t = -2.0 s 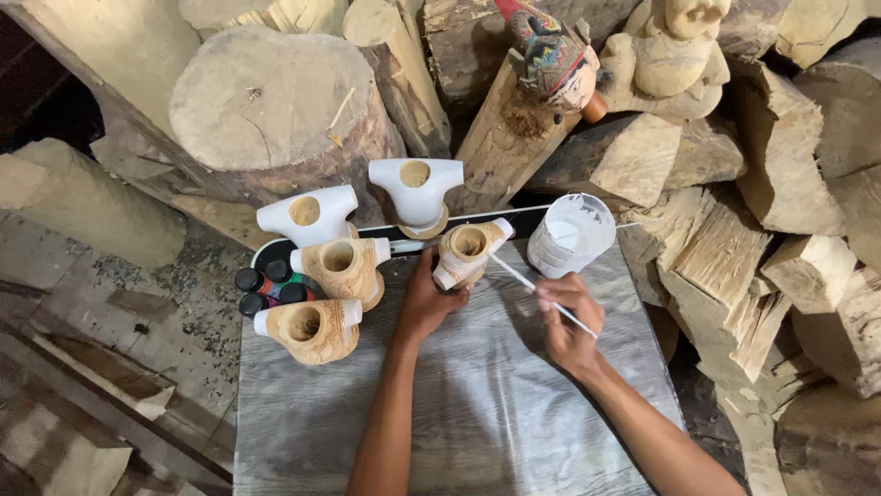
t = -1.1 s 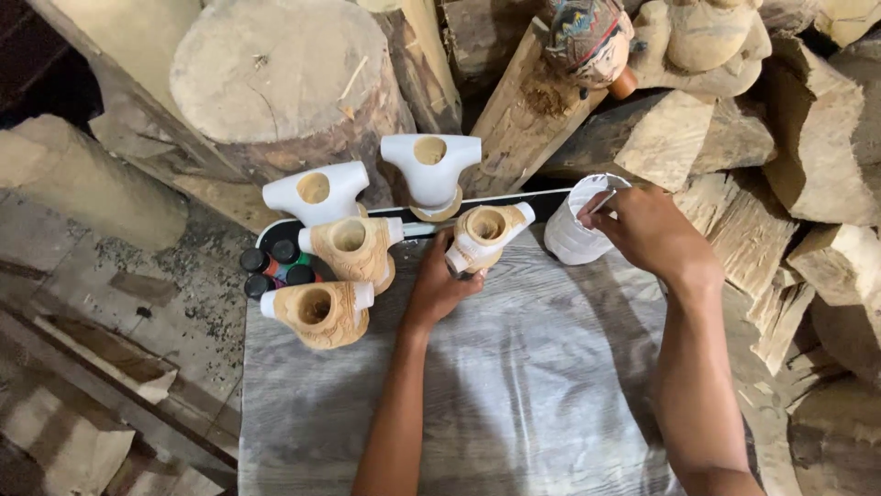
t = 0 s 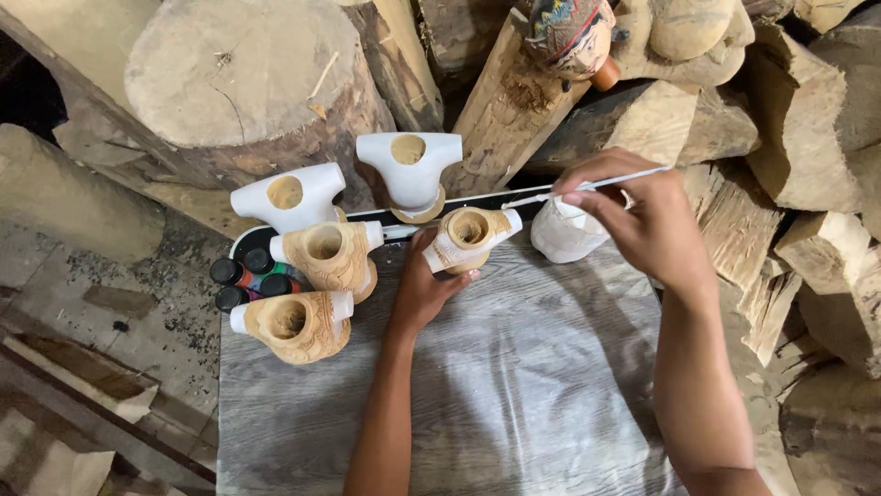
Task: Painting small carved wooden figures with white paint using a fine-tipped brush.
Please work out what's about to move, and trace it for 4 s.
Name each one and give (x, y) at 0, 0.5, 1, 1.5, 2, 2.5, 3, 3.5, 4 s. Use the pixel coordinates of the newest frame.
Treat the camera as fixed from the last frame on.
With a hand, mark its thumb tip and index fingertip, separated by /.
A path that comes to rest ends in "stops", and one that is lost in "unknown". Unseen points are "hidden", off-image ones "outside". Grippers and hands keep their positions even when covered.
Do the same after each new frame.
thin white paintbrush: (586, 186) (571, 205) (561, 206) (570, 194) (562, 190) (554, 201) (559, 222) (630, 164) (591, 183)
right hand: (564, 200)/(558, 189) (546, 215)/(537, 212) (540, 217)/(528, 213) (553, 203)/(541, 198) (535, 199)/(533, 193) (528, 206)/(529, 209) (536, 230)/(533, 231) (608, 175)/(611, 173) (574, 204)/(594, 211)

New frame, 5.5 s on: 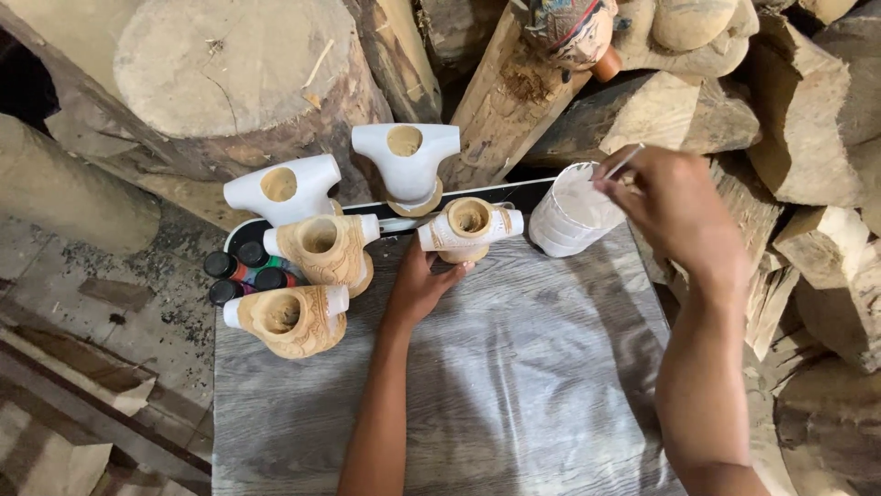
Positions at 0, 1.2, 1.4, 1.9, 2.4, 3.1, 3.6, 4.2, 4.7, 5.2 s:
thin white paintbrush: (614, 168) (572, 191) (573, 200) (571, 196) (564, 181) (565, 180) (569, 184) (569, 182) (567, 212) (543, 226)
right hand: (596, 183)/(602, 183) (556, 192)/(551, 195) (548, 206)/(547, 213) (553, 198)/(549, 210) (551, 177)/(544, 187) (551, 177)/(543, 186) (561, 176)/(554, 188) (564, 172)/(553, 183) (548, 215)/(549, 227) (522, 232)/(522, 235)

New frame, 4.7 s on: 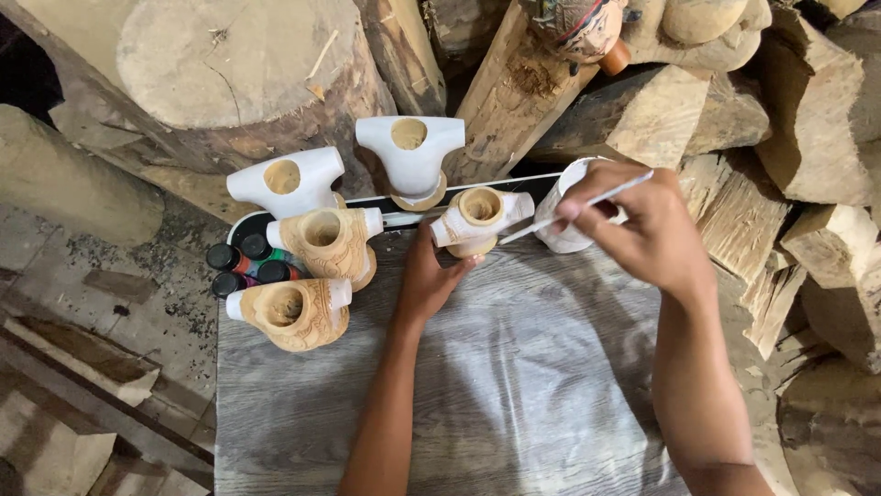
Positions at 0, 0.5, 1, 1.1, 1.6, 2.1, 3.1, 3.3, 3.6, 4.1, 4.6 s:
thin white paintbrush: (575, 208) (551, 222) (534, 277) (538, 268) (537, 279) (551, 275) (593, 220) (614, 212) (594, 244) (584, 263) (563, 278)
left hand: (478, 256)/(451, 215) (484, 251)/(446, 221) (482, 246)/(449, 214) (493, 244)/(451, 209) (481, 247)/(449, 222) (493, 250)/(454, 226) (490, 253)/(454, 225) (488, 253)/(453, 223) (491, 254)/(454, 226) stops
right hand: (555, 211)/(557, 223) (529, 227)/(529, 230) (530, 284)/(517, 275) (541, 273)/(527, 267) (538, 282)/(527, 277) (554, 277)/(538, 273) (579, 212)/(563, 215) (607, 199)/(587, 204) (591, 234)/(573, 236) (580, 260)/(574, 254) (557, 277)/(555, 274)

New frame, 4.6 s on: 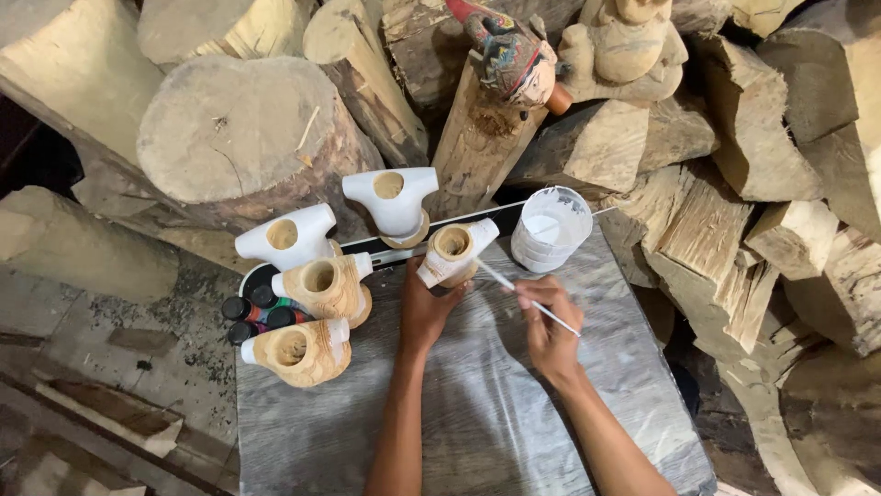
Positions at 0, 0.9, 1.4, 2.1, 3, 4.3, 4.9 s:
thin white paintbrush: (526, 296) (534, 292) (534, 295) (507, 309) (575, 262) (525, 210) (527, 211)
left hand: (472, 282)/(438, 261) (469, 287)/(438, 261) (467, 287)/(439, 260) (464, 284)/(437, 259) (462, 294)/(446, 255) stops
right hand: (521, 296)/(519, 293) (528, 288)/(523, 286) (530, 291)/(525, 292) (502, 305)/(500, 304) (573, 258)/(570, 257) (509, 210)/(511, 218) (511, 210)/(513, 215)

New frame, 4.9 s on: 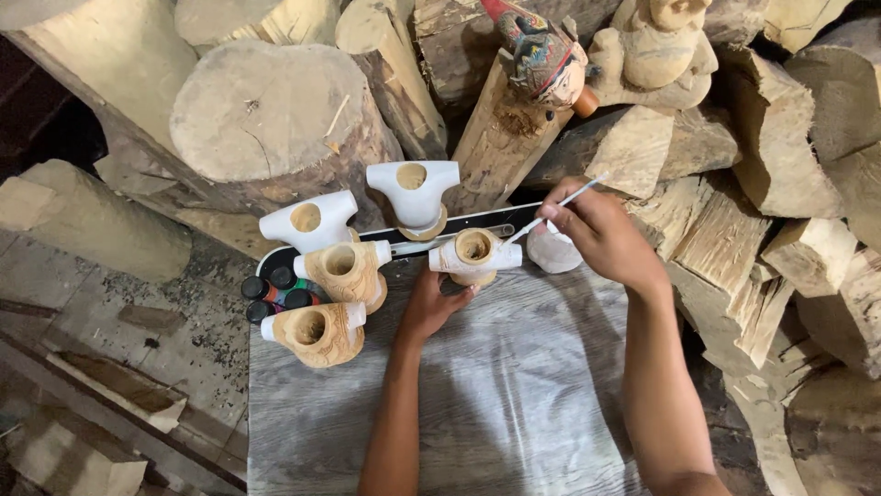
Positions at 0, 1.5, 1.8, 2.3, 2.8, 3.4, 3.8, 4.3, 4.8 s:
carved wooden torso figure, partly painted white: (474, 256) (464, 257) (467, 257) (461, 253) (459, 250) (460, 248) stops
thin white paintbrush: (553, 209) (629, 181) (614, 202) (563, 228) (628, 201) (614, 198) (558, 249) (528, 265) (540, 262)
left hand: (478, 293)/(456, 249) (485, 294)/(456, 251) (487, 299)/(458, 245) (482, 291)/(454, 244) (478, 297)/(454, 243) (480, 292)/(446, 240) (478, 288)/(443, 233) stops
right hand: (538, 207)/(539, 212) (611, 185)/(606, 184) (588, 210)/(598, 199) (551, 229)/(551, 223) (609, 209)/(611, 200) (601, 209)/(606, 207) (543, 247)/(543, 245) (514, 264)/(511, 261) (523, 256)/(522, 257)

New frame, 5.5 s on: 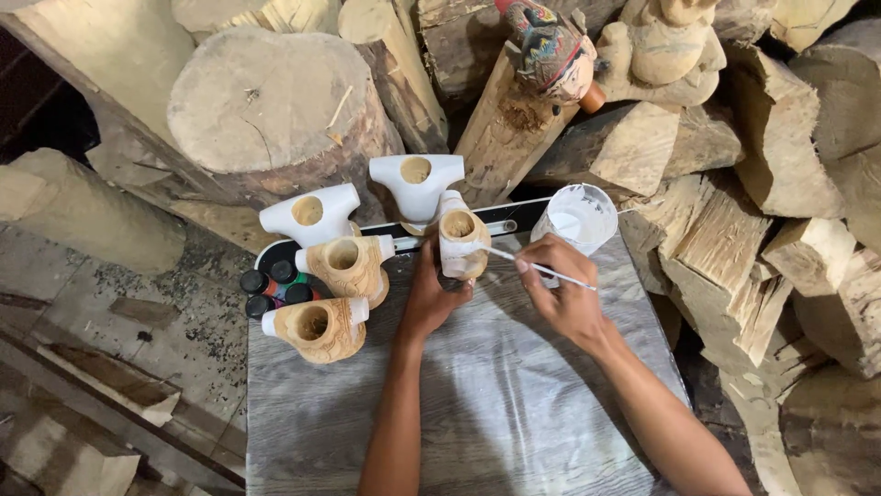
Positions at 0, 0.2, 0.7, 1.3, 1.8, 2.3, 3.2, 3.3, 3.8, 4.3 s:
carved wooden torso figure, partly painted white: (463, 238) (465, 236) (464, 238) (463, 237) (472, 236) (483, 237) (467, 238) stops
thin white paintbrush: (535, 267) (533, 275) (538, 262) (538, 261) (532, 276) (556, 269) (549, 264) (544, 269) (539, 260) (547, 245)
right hand: (517, 260)/(518, 263) (509, 271)/(510, 271) (522, 258)/(522, 261) (517, 258)/(516, 259) (509, 273)/(510, 274) (532, 262)/(531, 262) (536, 265)/(529, 267) (528, 269)/(520, 270) (523, 262)/(518, 262) (534, 247)/(529, 247)

